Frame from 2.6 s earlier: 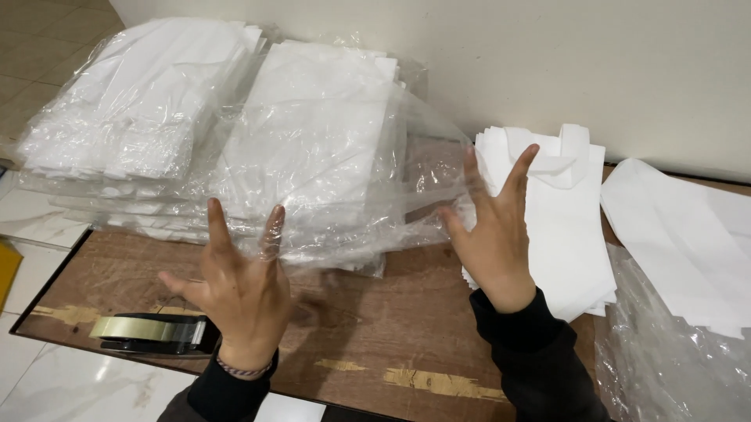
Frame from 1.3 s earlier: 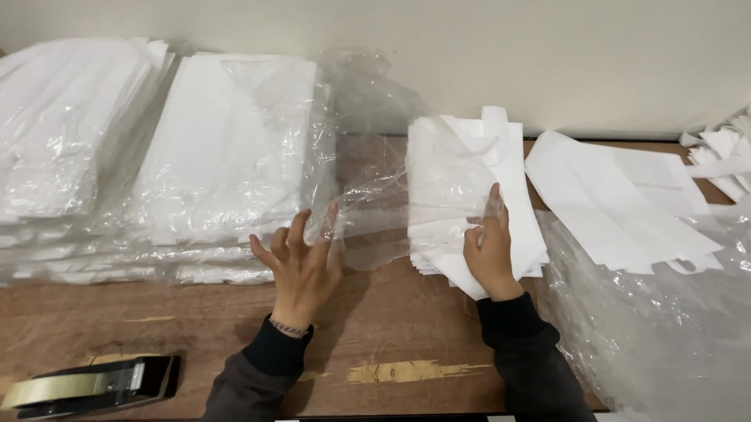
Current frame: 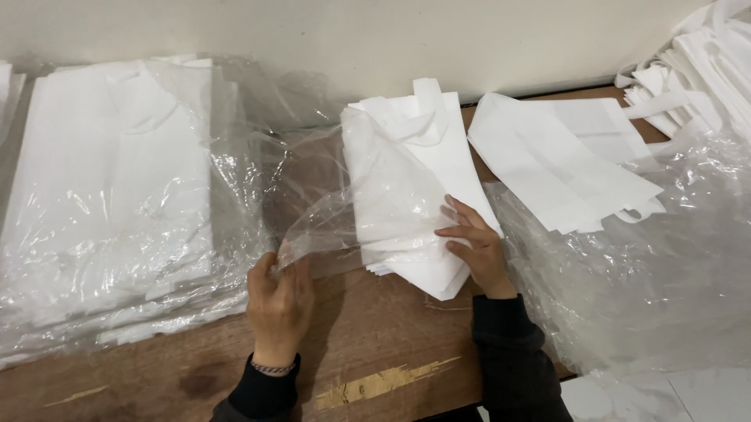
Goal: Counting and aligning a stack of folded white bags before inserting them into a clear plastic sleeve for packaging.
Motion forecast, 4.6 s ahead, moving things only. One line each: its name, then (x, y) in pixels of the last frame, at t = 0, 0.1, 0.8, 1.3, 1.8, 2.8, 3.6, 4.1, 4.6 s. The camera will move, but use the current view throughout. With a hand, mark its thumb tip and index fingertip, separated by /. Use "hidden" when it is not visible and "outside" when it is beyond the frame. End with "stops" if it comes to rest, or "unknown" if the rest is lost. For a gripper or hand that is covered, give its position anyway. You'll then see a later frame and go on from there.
clear plastic sleeve: (340, 188) (346, 184) (349, 187) (346, 192) (352, 183) (351, 173) (349, 190) (365, 197) (362, 199)
batch of folded white bags: (417, 190) (416, 192) (451, 194) (481, 201) (578, 198) (447, 328) (438, 318) (439, 314) (425, 301)
left hand: (305, 263)/(293, 273) (311, 265)/(295, 268) (315, 269)/(303, 268) (300, 278)/(302, 291) (335, 267)/(314, 219) (319, 263)/(335, 204) (332, 284)/(320, 270) (383, 351)/(347, 341) (408, 247)/(431, 209)
right hand: (445, 241)/(439, 232) (490, 217)/(477, 216) (510, 223)/(518, 213) (530, 229)/(542, 211) (621, 283)/(681, 274) (535, 366)/(531, 341) (521, 337)/(525, 312) (515, 338)/(529, 300) (494, 329)/(504, 296)

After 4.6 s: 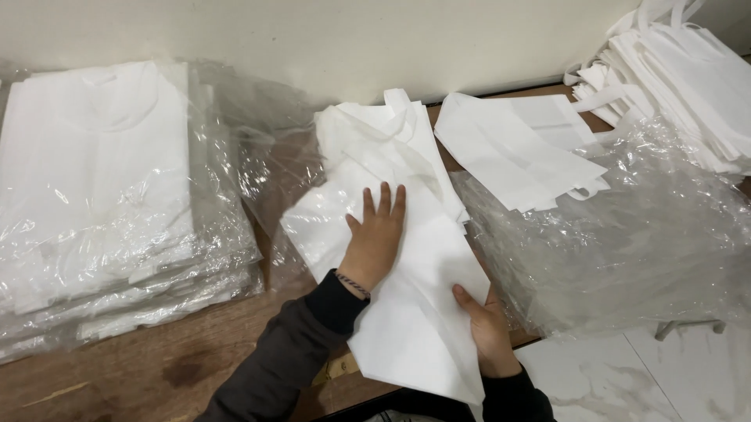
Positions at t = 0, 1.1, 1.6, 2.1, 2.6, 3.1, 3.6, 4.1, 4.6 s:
clear plastic sleeve: (334, 182) (351, 179) (334, 191) (326, 187) (326, 173) (318, 180) (321, 183) stops
batch of folded white bags: (399, 275) (364, 231) (320, 188) (306, 179) (310, 172) (307, 179) stops
left hand: (380, 225)/(398, 188) (312, 290)/(310, 264) (297, 299)/(292, 282) (286, 309)/(294, 281) (285, 274)/(268, 246) (292, 280)/(269, 255) (284, 290)/(282, 279) (285, 287)/(289, 290) (276, 305)/(272, 294)
right hand: (457, 288)/(467, 262) (407, 269)/(429, 249) (358, 228)/(371, 221) (347, 217)/(357, 218) (334, 240)/(354, 200) (350, 249)/(356, 215) (377, 262)/(368, 237) (359, 250)/(363, 231) (352, 273)/(351, 227)

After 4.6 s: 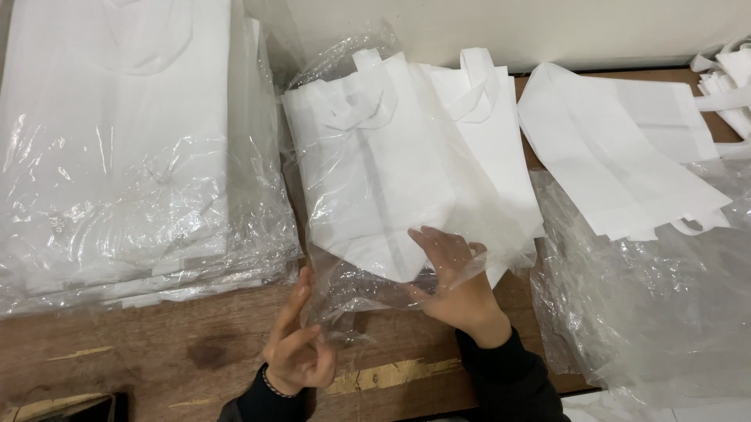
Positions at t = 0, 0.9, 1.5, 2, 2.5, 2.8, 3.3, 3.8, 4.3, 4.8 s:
clear plastic sleeve: (385, 185) (383, 188) (386, 185) (387, 187) (392, 194) (392, 202) (389, 202) (390, 203) (382, 201) (408, 204)
batch of folded white bags: (370, 168) (374, 168) (371, 169) (376, 183) stops
batch of folded white bags: (483, 162) (483, 162) (483, 162) (483, 162) (487, 180) (507, 186) (555, 169) (686, 194) (652, 259) (436, 373)
left hand: (322, 329)/(322, 328) (321, 354)/(310, 326) (329, 307)/(318, 308) (330, 305)/(317, 293) (330, 307)/(313, 294) (323, 297)/(328, 305) (331, 309)/(318, 298) (337, 310)/(333, 295) (338, 312)/(339, 292) (326, 290)/(330, 245)
right hand: (406, 287)/(413, 234) (408, 259)/(433, 226) (410, 292)/(408, 248) (587, 231)/(586, 227) (514, 233)/(535, 227) (548, 239)/(577, 218) (599, 250)/(627, 240) (702, 328)/outside (691, 392)/(739, 367) (559, 421)/(547, 381)

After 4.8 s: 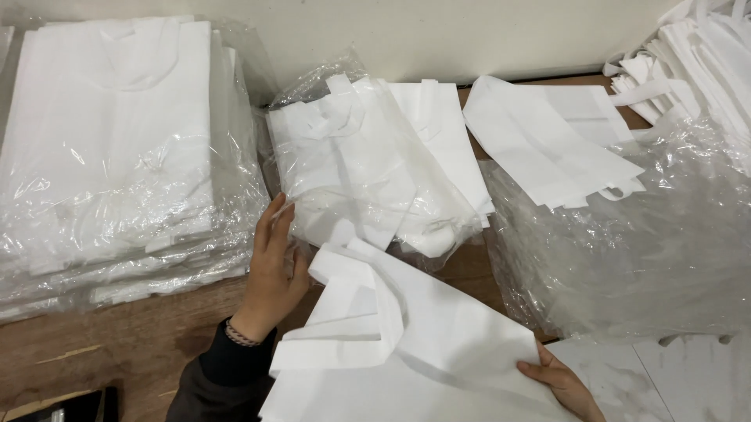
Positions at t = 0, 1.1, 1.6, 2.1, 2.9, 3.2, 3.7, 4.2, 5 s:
clear plastic sleeve: (358, 170) (359, 174) (355, 197) (349, 207) (342, 203) (344, 193) (351, 189) (358, 190) (353, 183)
batch of folded white bags: (411, 346) (421, 270) (389, 248) (367, 228) (348, 194) (344, 178) (349, 177) (354, 165) (356, 166)
left hand: (296, 249)/(295, 206) (325, 290)/(340, 262) (344, 311)/(354, 309) (341, 318)/(346, 322) (345, 321)/(348, 323) (341, 315)/(346, 318) (335, 309)/(344, 302) (331, 324)/(328, 345) (320, 332)/(327, 299)
right hand: (518, 365)/(508, 336) (494, 294)/(508, 257) (460, 288)/(473, 262) (426, 268)/(446, 237) (385, 217)/(420, 188) (384, 215)/(401, 189) (368, 237)/(399, 204) (379, 240)/(377, 207) (364, 242)/(358, 226)

